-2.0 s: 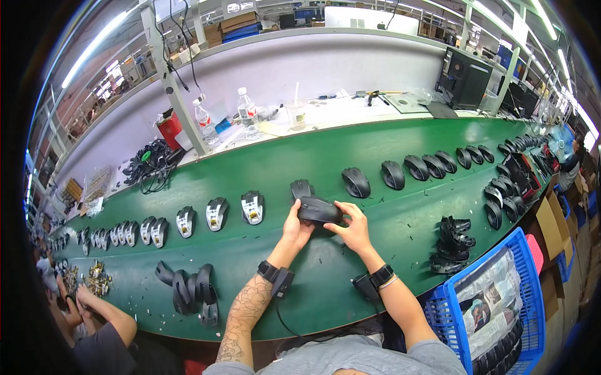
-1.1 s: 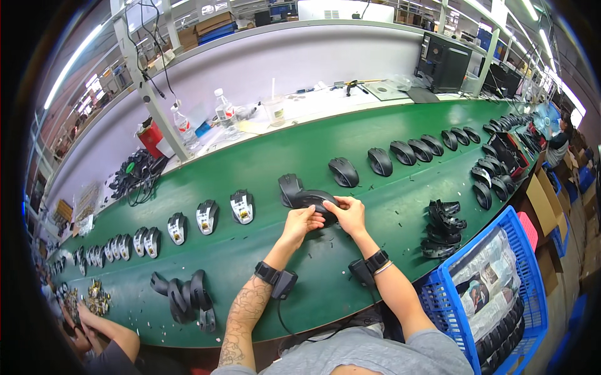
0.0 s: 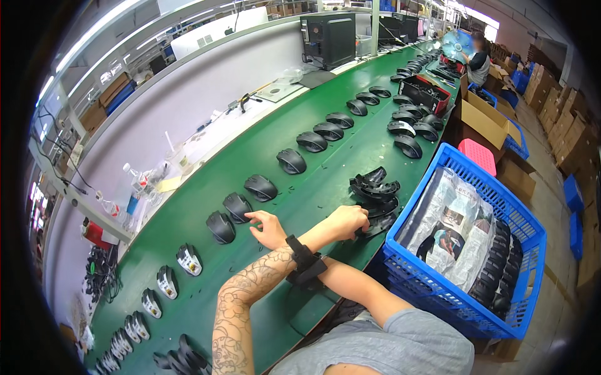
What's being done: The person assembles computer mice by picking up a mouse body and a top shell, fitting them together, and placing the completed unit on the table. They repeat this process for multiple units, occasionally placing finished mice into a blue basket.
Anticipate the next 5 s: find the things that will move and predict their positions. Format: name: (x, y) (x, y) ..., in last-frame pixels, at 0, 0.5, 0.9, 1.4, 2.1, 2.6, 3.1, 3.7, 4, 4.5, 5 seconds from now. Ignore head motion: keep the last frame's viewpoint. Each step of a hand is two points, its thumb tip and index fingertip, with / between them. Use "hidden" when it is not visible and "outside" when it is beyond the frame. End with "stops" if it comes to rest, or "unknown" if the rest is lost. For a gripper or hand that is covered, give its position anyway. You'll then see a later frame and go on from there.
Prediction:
computer mouse body: (189, 260) (189, 260) (189, 260) (189, 260) (199, 248) (207, 248) (218, 247) stops
black mouse top shell: (377, 226) (356, 226) (215, 238) (222, 248) (229, 238) (229, 236) (221, 255) stops
left hand: (355, 238)/(363, 230) (353, 205)/(354, 211) (206, 225)/(215, 231) (222, 240)/(231, 239) (210, 245)/(182, 241) (201, 243)/(207, 239) (207, 246)/(219, 238) (234, 249)/(212, 243) (229, 250)/(208, 242) (227, 250)/(208, 242) (222, 250)/(212, 242)
right hand: (253, 227)/(247, 214) (254, 227)/(249, 216) (254, 226)/(253, 211) (241, 254)/(232, 227) (245, 242)/(234, 229) (245, 242)/(235, 222) (236, 262)/(232, 236) (238, 260)/(225, 237) (244, 235)/(241, 241) (243, 237)/(241, 242) (242, 237)/(244, 245)

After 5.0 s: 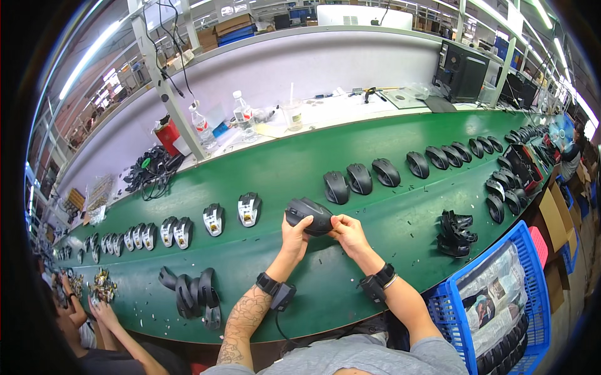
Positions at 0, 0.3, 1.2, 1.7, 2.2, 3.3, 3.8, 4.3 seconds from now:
computer mouse body: (309, 217) (308, 215) (307, 216) (312, 211) (317, 194) (327, 186) stops
black mouse top shell: hidden hidden (450, 249) (450, 249) (450, 249) (447, 256) (329, 203) (302, 222)
left hand: (311, 217)/(302, 205) (311, 218)/(301, 203) (283, 203)/(300, 208) (293, 201)/(312, 230) (329, 202)/(323, 198) (425, 252)/(431, 249) (311, 188)/(313, 194) (292, 216)/(298, 218)
right hand: (333, 215)/(330, 223) (333, 214)/(330, 220) (317, 235)/(322, 204) (325, 218)/(324, 214) (321, 211)/(331, 201) (320, 212)/(320, 203) (352, 200)/(357, 191) (311, 237)/(310, 205)

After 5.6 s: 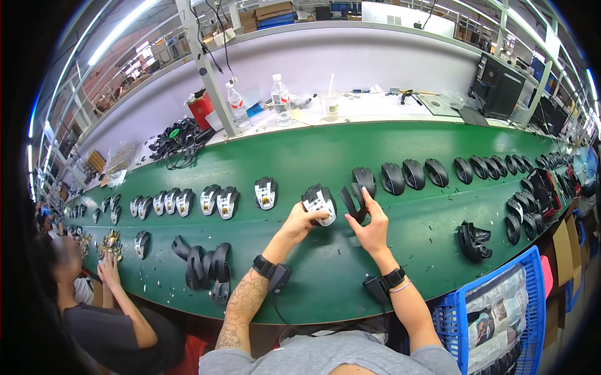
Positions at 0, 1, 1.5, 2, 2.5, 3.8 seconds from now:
black mouse top shell: (355, 203) (352, 205) (353, 205) (352, 205) (334, 216) (331, 218)
left hand: (327, 213)/(325, 203) (331, 223)/(312, 195) (329, 228)/(310, 191) (327, 224)/(312, 197) (320, 210)/(317, 200) (303, 202)/(316, 204)
right hand: (350, 216)/(365, 188) (349, 218)/(361, 191) (349, 218)/(361, 192) (346, 219)/(362, 194) (331, 229)/(345, 203) (348, 213)/(344, 222)

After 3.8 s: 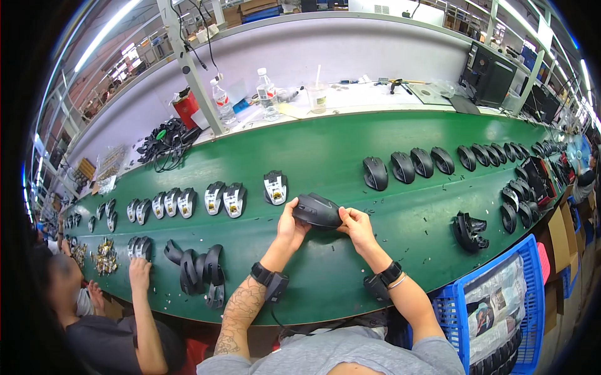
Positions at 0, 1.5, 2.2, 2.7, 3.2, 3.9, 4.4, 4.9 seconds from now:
computer mouse body: (316, 211) (369, 183) (426, 187) stops
stack of black mouse shells: hidden (510, 362) (489, 362) (486, 367) (488, 366) (486, 366) (483, 368) (482, 369)
left hand: (294, 198)/(308, 200) (347, 178)/(347, 165) (375, 289)/(397, 272) (377, 286)/(397, 270) (380, 285)/(397, 270) (517, 295)/(534, 320) unknown
right hand: (342, 208)/(338, 217) (477, 294)/(481, 289) (508, 338)/(522, 340) (500, 352)/(518, 348) (500, 351)/(517, 349) (489, 366)/(512, 352) stops

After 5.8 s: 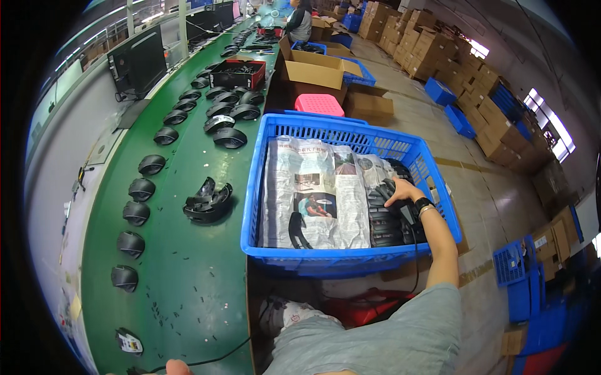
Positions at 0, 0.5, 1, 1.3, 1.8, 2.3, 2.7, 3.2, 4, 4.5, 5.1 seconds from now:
stack of black mouse shells: (385, 208) (386, 210) (387, 217) (388, 215) (386, 229) (387, 231) (387, 229) (387, 231) (392, 229) (402, 201) (234, 171)
left hand: (183, 364)/(166, 367) (168, 350)/outside (173, 329)/(143, 347) (174, 337)/(156, 358) (171, 338)/outside (164, 329)/(133, 356) (160, 346)/outside unknown
right hand: (387, 207)/(393, 179) (391, 211)/(390, 190) (388, 224)/(386, 195) (392, 220)/(385, 202) (397, 239)/(390, 213) (398, 244)/(389, 225) (395, 237)/(388, 230) (391, 240)/(389, 237) (395, 234)/(395, 229) (400, 202)/(400, 192) (242, 178)/(240, 142)

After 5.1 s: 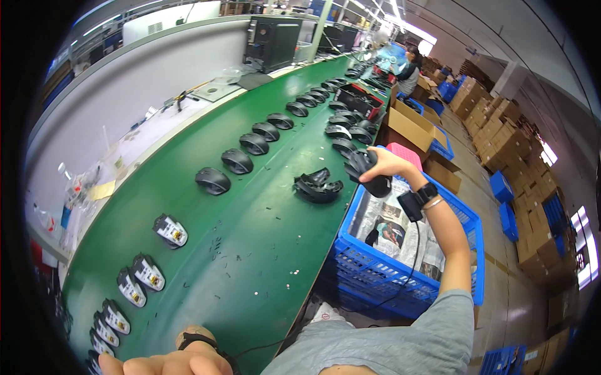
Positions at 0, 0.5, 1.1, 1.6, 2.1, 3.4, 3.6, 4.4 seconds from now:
stack of black mouse shells: (366, 172) (315, 167) (308, 171) (303, 170) (310, 171) stops
black mouse top shell: hidden hidden hidden hidden (320, 159) (216, 230) (212, 236) (209, 209)
right hand: (361, 181)/(363, 155) (308, 174)/(318, 144) (314, 179)/(313, 159) (313, 181)/(311, 163) (317, 170)/(319, 149) (213, 228)/(210, 205) (210, 237)/(203, 209) (210, 227)/(209, 193)

